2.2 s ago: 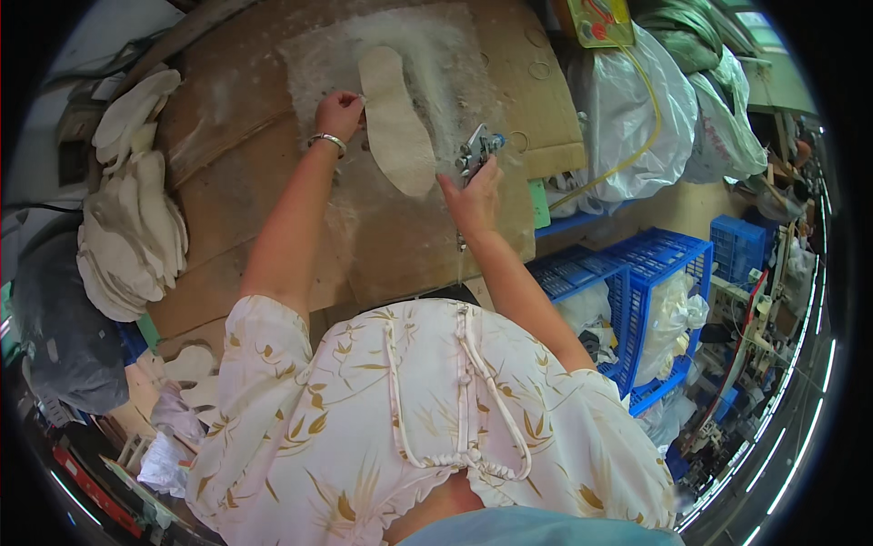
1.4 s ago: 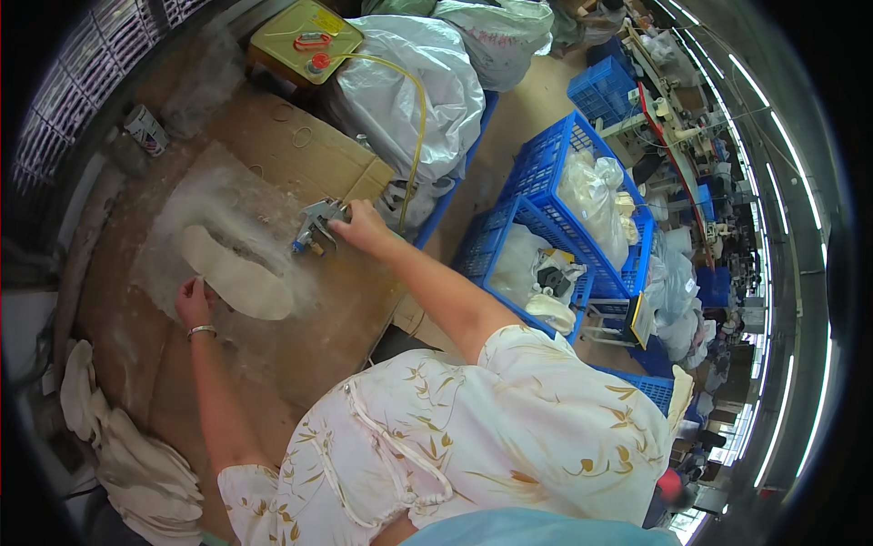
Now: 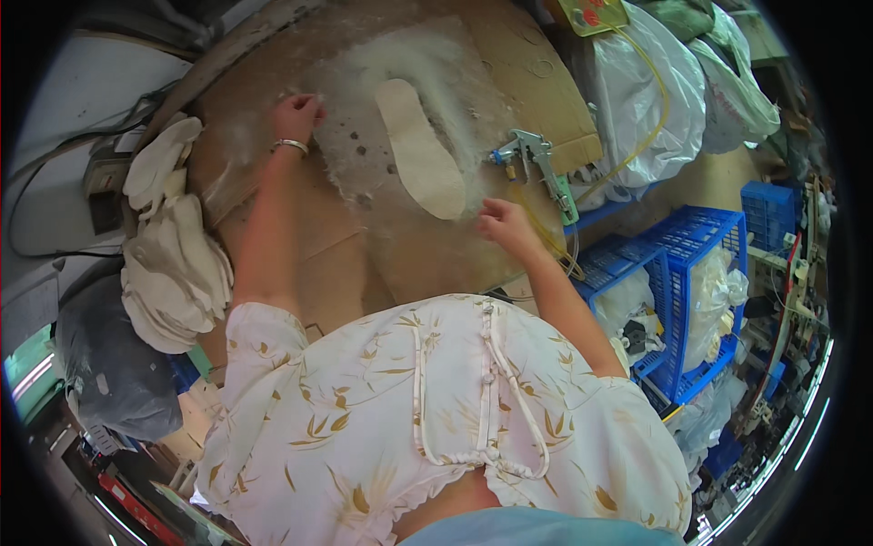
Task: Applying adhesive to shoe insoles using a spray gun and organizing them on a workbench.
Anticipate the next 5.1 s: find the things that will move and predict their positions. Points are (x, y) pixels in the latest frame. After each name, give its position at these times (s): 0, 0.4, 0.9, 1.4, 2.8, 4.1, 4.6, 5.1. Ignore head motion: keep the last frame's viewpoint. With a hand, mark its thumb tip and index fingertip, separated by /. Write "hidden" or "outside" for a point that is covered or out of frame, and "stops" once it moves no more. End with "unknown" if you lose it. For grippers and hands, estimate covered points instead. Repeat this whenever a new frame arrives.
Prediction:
left hand: (315, 102)/(314, 101) (298, 116)/(299, 111) (248, 77)/(255, 65) (235, 63)/(255, 66) (400, 159)/(409, 141) (330, 194)/(334, 201) (330, 217)/(334, 227) (326, 227)/(337, 234)
right hand: (485, 217)/(483, 204) (536, 237)/(534, 229) (545, 254)/(543, 246) (549, 262)/(546, 255) (403, 141)/(401, 152) (325, 197)/(331, 196) (328, 201)/(334, 230) (336, 224)/(329, 226)

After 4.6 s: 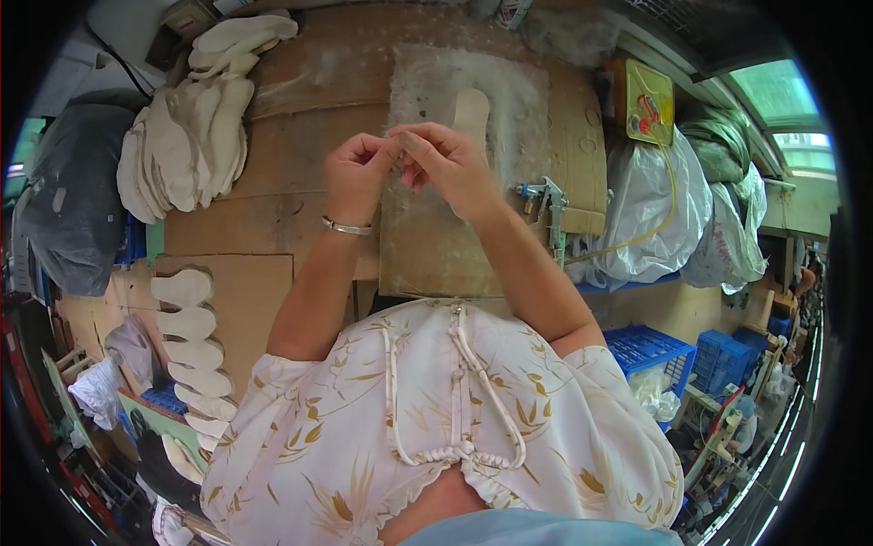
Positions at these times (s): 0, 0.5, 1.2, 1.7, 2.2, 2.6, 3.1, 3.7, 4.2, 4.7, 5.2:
metal spray gun with blue nozzle: (550, 195) (550, 195) (550, 195) (550, 195) (550, 195) (550, 195) (550, 195) (550, 195) (547, 195) (601, 215) (597, 245)
cream fabric insole: (472, 128) (472, 128) (472, 128) (472, 128) (472, 128) (472, 128) (472, 128) (472, 128) (489, 157) (483, 162) (475, 162)
left hand: (400, 143)/(396, 153) (394, 147)/(398, 159) (389, 152)/(395, 154) (386, 151)/(389, 155) (379, 149)/(388, 152) (376, 148)/(382, 140) (393, 186)/(395, 190) (437, 224)/(433, 219) (447, 203)/(444, 205) (445, 205)/(446, 206) (460, 211)/(459, 213)
right hand: (418, 124)/(403, 151) (411, 146)/(400, 146) (412, 161)/(398, 144) (404, 151)/(394, 149) (404, 162)/(407, 157) (418, 152)/(411, 167) outside (574, 173)/(578, 173) (549, 219)/(561, 216) (592, 242)/(587, 239) (581, 265)/(569, 259)

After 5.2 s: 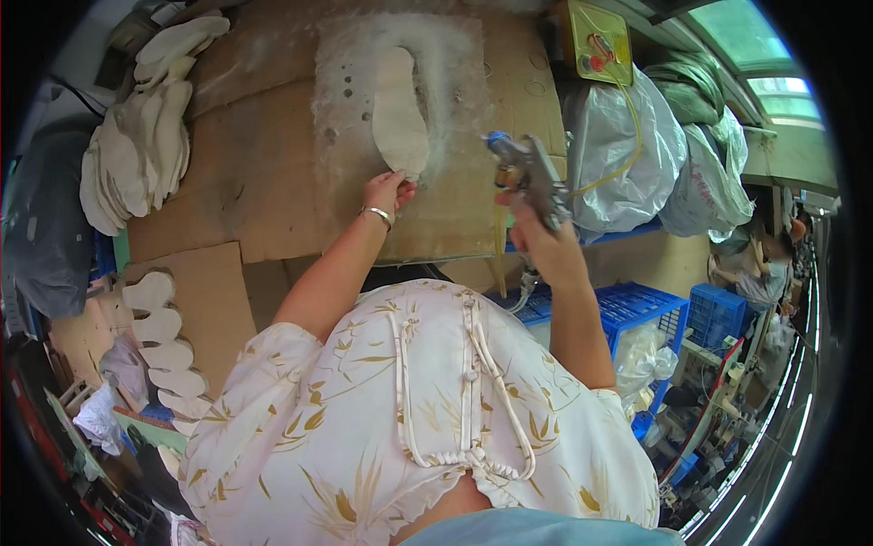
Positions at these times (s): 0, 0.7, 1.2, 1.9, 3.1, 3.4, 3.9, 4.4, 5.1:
metal spray gun with blue nozzle: (532, 172) (414, 189) (404, 168) (346, 83) (420, 162) (435, 179) (432, 194) (426, 181) (352, 95)
cream fabric insole: (398, 113) (378, 113) stops
right hand: (520, 201)/(509, 198) (454, 216)/(460, 221) (451, 198)/(457, 205) (448, 123)/(458, 141) (453, 188)/(463, 199) (460, 202)/(470, 213) (459, 215)/(468, 223) (463, 200)/(470, 211) (452, 119)/(461, 136)

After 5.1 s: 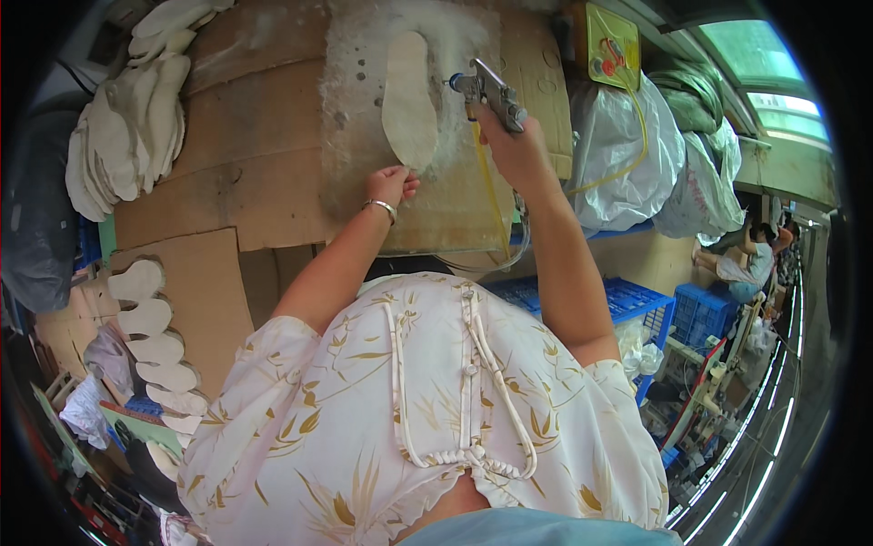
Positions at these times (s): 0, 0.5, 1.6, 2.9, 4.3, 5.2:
metal spray gun with blue nozzle: (490, 93) (473, 98) (492, 173) (560, 119) (301, 207) (346, 189)
cream fabric insole: (408, 101) (409, 100) (408, 99) (401, 87) (215, 481) (274, 446)
left hand: (406, 168)/(408, 170) (405, 167)/(407, 169) (404, 166)/(406, 168) (384, 115)/(387, 114) (230, 503)/(227, 500) (300, 454)/(304, 455)
right hand: (479, 113)/(485, 131) (464, 120)/(473, 133) (488, 190)/(494, 206) (560, 138)/(545, 135) (310, 224)/(316, 217) (355, 208)/(356, 202)

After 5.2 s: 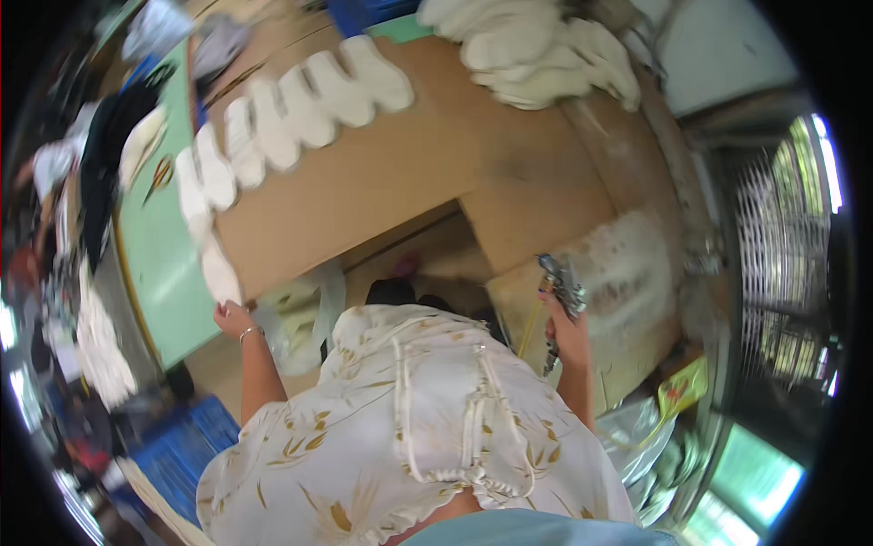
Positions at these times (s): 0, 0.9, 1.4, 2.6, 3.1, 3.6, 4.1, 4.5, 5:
metal spray gun with blue nozzle: (562, 287) (592, 367) (584, 404) (654, 357) (653, 362) (643, 361) (648, 354) (641, 360) (655, 358)
cream fabric insole: hidden (512, 33) (691, 198) (602, 292) (602, 292) (601, 293) hidden hidden hidden
left hand: (224, 301)/(221, 305) (514, 35)/(512, 38) (685, 184)/(685, 183) (560, 311)/(555, 312) stops
right hand: (554, 300)/(551, 295) (581, 364)/(575, 362) (572, 402)/(565, 399) (645, 359)/(631, 366) (644, 361)/(632, 368) (635, 362)/(620, 370) (640, 355)/(626, 363) (632, 362)/(620, 371) (646, 359)/(635, 366)

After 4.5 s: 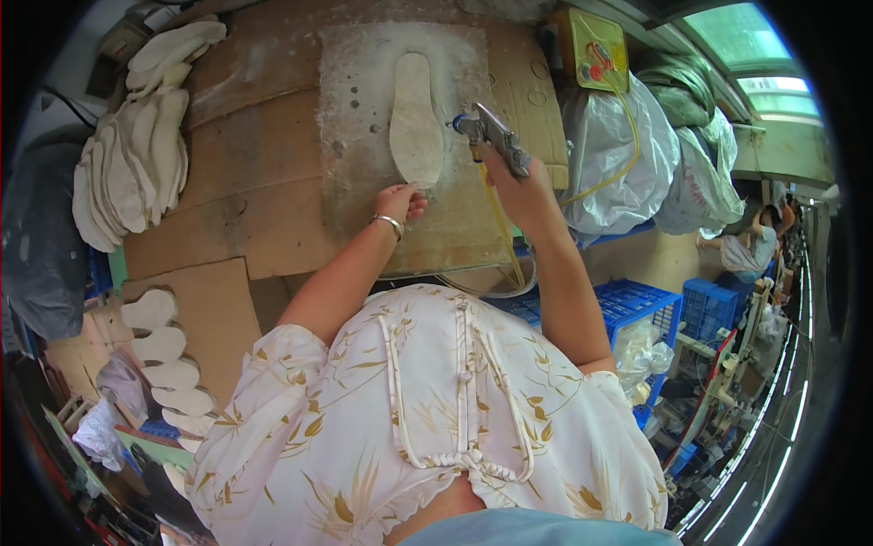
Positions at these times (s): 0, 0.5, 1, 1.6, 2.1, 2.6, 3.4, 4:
metal spray gun with blue nozzle: (492, 135) (501, 110) (508, 111) (499, 160) (500, 199) (511, 189) (504, 218) (526, 180)
right hand: (486, 154)/(494, 171) (493, 129)/(499, 146) (499, 126)/(508, 146) (493, 183)/(501, 191) (496, 220)/(505, 228) (506, 210)/(514, 218) (500, 241)/(503, 238) (517, 202)/(520, 202)

